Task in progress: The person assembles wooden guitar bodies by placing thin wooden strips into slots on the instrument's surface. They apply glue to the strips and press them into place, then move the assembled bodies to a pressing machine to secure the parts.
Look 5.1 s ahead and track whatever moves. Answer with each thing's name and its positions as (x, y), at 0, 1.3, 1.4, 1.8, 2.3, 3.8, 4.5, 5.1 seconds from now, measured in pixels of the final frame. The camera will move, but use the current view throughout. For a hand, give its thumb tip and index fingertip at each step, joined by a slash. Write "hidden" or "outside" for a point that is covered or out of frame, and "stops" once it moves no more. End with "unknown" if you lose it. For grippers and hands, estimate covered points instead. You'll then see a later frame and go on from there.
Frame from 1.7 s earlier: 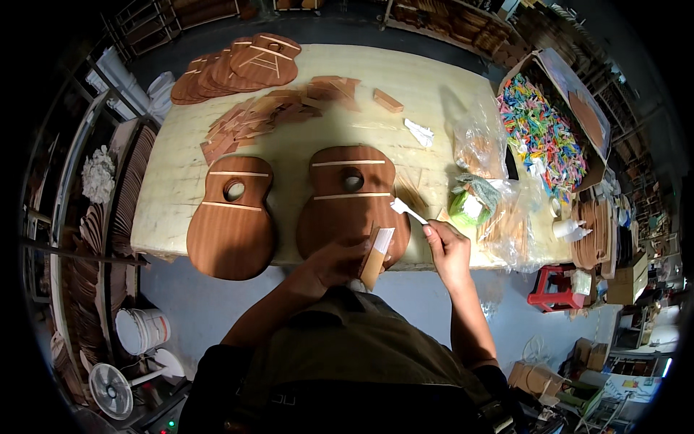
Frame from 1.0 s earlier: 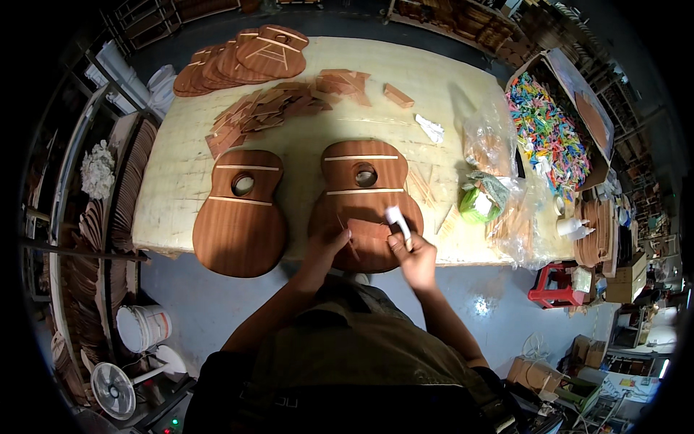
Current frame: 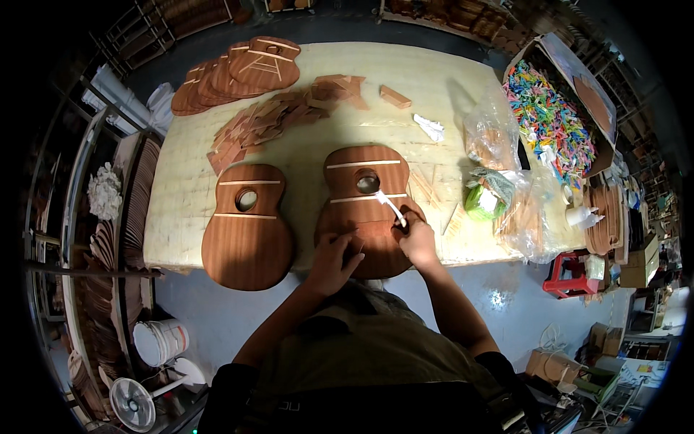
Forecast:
white-tipped glue brush: (394, 208) (373, 208) (377, 209) (500, 211) (492, 213) (268, 213) (454, 198) (465, 224)
thin wooden bridge plate: (358, 243) (344, 247) (343, 248) (331, 244) (347, 241) (244, 245) stops
left hand: (357, 256)/(352, 236) (351, 250)/(346, 231) (344, 248)/(342, 230) (321, 240)/(333, 229) (336, 235)/(349, 228) (246, 264)/(246, 249) (249, 259)/(243, 246) (363, 254)/(362, 245)
right hand: (396, 229)/(401, 221) (380, 228)/(382, 224) (383, 227)/(386, 223) (503, 224)/(508, 221) (501, 225)/(498, 227) (272, 242)/(275, 243) (446, 203)/(447, 204) (522, 157)/(521, 154)

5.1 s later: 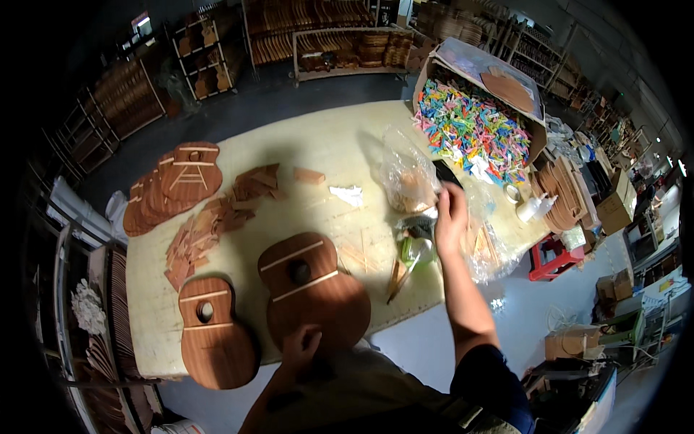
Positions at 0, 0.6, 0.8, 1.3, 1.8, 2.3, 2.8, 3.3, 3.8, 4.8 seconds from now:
white-tipped glue brush: (402, 281) (402, 281) (402, 281) (402, 281) (402, 281) (402, 281) (402, 281) (402, 281) (402, 281) (442, 256)
thin pale wooden strip: hidden hidden hidden hidden (319, 314) (337, 319) (336, 321) (335, 323) (334, 325) (336, 319)
thin pale wooden strip: hidden hidden hidden hidden (320, 316) (338, 323) (336, 327) (335, 331) (333, 335) (336, 319)
left hand: (319, 334)/(317, 326) (316, 334)/(315, 330) (315, 337)/(313, 332) (315, 329)/(314, 326) (328, 342)/(326, 335) (325, 340)/(319, 325) (325, 343)/(330, 336) (323, 330)/(322, 321) (322, 337)/(322, 332) (323, 328)/(323, 324)
right hand: (442, 193)/(442, 189) (398, 184)/(404, 178) (386, 195)/(390, 187) (414, 161)/(414, 158) (348, 311)/(331, 305) (362, 314)/(360, 306) (312, 311)/(306, 303) (219, 307)/(220, 303) (362, 317)/(357, 315) (443, 258)/(445, 255)

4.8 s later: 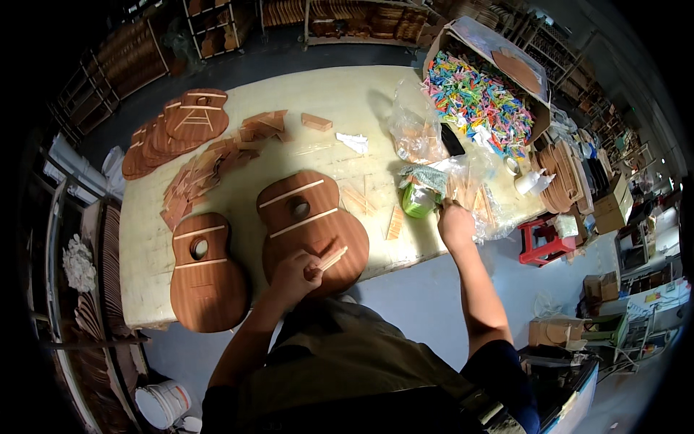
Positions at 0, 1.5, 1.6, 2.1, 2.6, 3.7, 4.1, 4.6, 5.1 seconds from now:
white-tipped glue brush: (439, 207) (410, 217) (417, 220) (410, 229) stops
thin pale wooden strip: (332, 258) (322, 237) (318, 241) (326, 244) (332, 236) (345, 239) stops
thin pale wooden strip: (332, 259) (320, 237) (316, 242) (324, 246) (295, 255) (305, 249) (306, 247) (305, 255) (305, 255)
thin pale wooden strip: (331, 260) (318, 239) (314, 243) (321, 247) (293, 258) hidden hidden hidden (217, 281)
thin pale wooden strip: (331, 261) (317, 239) (314, 244) (321, 248) (293, 262) hidden hidden hidden hidden
left hand: (318, 268)/(318, 264) (309, 240)/(322, 237) (307, 244)/(319, 240) (319, 250)/(324, 244) (293, 263)/(294, 257) (254, 281)/(257, 273) (240, 296)/(247, 290) (241, 294)/(244, 286) (195, 303)/(191, 290)
right hand: (441, 209)/(442, 207) (408, 227)/(409, 222) (414, 222)/(416, 218) (341, 258)/(339, 256) (350, 251)/(349, 244) (311, 270)/(316, 262) (306, 273)/(307, 265) (248, 296)/(248, 294) (238, 300)/(237, 293)

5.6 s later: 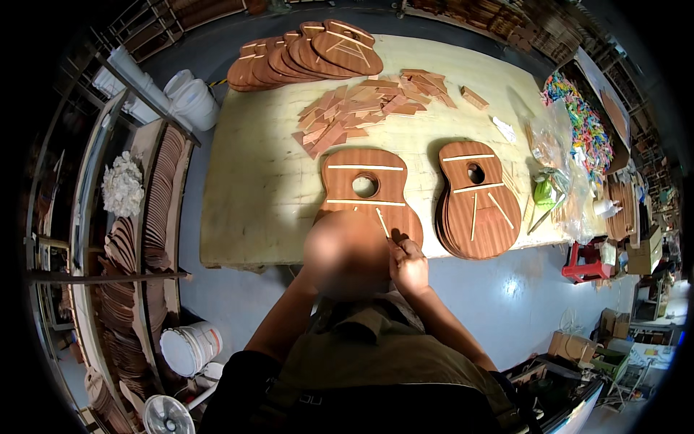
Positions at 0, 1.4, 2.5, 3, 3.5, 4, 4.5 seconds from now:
thin pale wooden strip: (354, 217) (344, 232) stops
left hand: (350, 235)/(349, 228) (413, 280)/(423, 272) (380, 429)/(386, 428) outside outside outside outside
right hand: (392, 250)/(390, 242) (453, 364)/(453, 362) outside outside outside outside outside

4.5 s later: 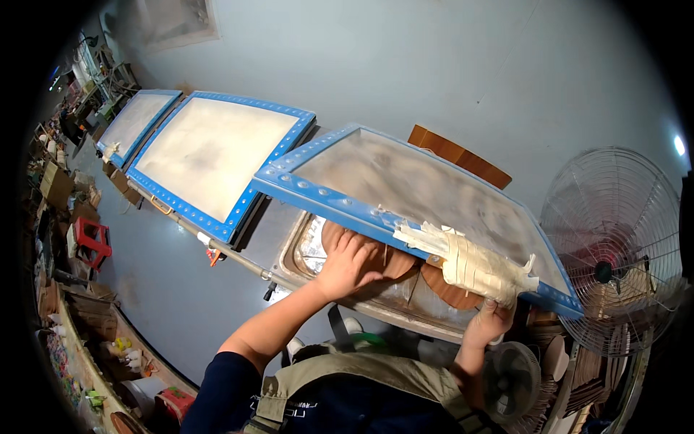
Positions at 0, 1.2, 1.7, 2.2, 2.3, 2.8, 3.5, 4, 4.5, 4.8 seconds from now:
thin wooden bridge plate: hidden hidden hidden hidden hidden hidden (135, 421) (129, 431) outside outside
thin pale wooden strip: (123, 427) (123, 427) (123, 427) (123, 427) (123, 427) (123, 427) (123, 427) (120, 433) outside outside
blue-framed stained press lid: (423, 206) (457, 150) stops
braced wooden guitar top: (374, 252) (246, 293) outside hidden hidden hidden hidden hidden hidden hidden
braced wooden guitar top: (453, 282) (300, 270) outside hidden hidden hidden hidden hidden hidden hidden
left hand: (374, 272)/(374, 241) (250, 285)/(258, 281) outside outside outside outside outside outside outside outside
right hand: (489, 295)/(499, 282) (315, 251)/(315, 247) outside outside unknown

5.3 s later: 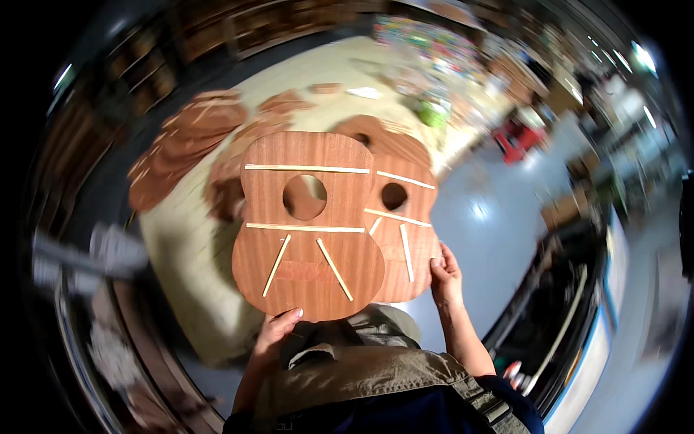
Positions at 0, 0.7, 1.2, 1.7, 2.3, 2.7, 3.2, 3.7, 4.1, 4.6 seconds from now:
thin wooden bridge plate: (305, 270) outside outside outside hidden hidden hidden hidden hidden hidden
wooden guitar top with cross braces: (307, 232) outside outside outside hidden hidden hidden hidden hidden hidden
wooden guitar top with cross braces: (395, 222) outside outside outside hidden hidden hidden hidden hidden hidden
thin pale wooden strip: (335, 269) outside outside outside hidden hidden hidden hidden hidden hidden
thin pale wooden strip: (276, 266) outside outside outside hidden hidden hidden hidden hidden hidden
thin pale wooden strip: (407, 253) outside outside outside hidden hidden hidden hidden hidden hidden
thin pale wooden strip: (374, 228) outside outside outside hidden hidden hidden hidden hidden hidden
black valve lever: hidden hidden (478, 433) (478, 433) (469, 415) (465, 416) hidden hidden hidden hidden
left hand: (301, 312)/(301, 291) outside outside outside (453, 419)/(477, 405) (442, 419)/(467, 402) (362, 356)/(356, 328) (327, 337)/(311, 315) (367, 246)/(363, 224) (380, 189)/(374, 180)
right hand: (434, 261)/(439, 244) outside outside unknown

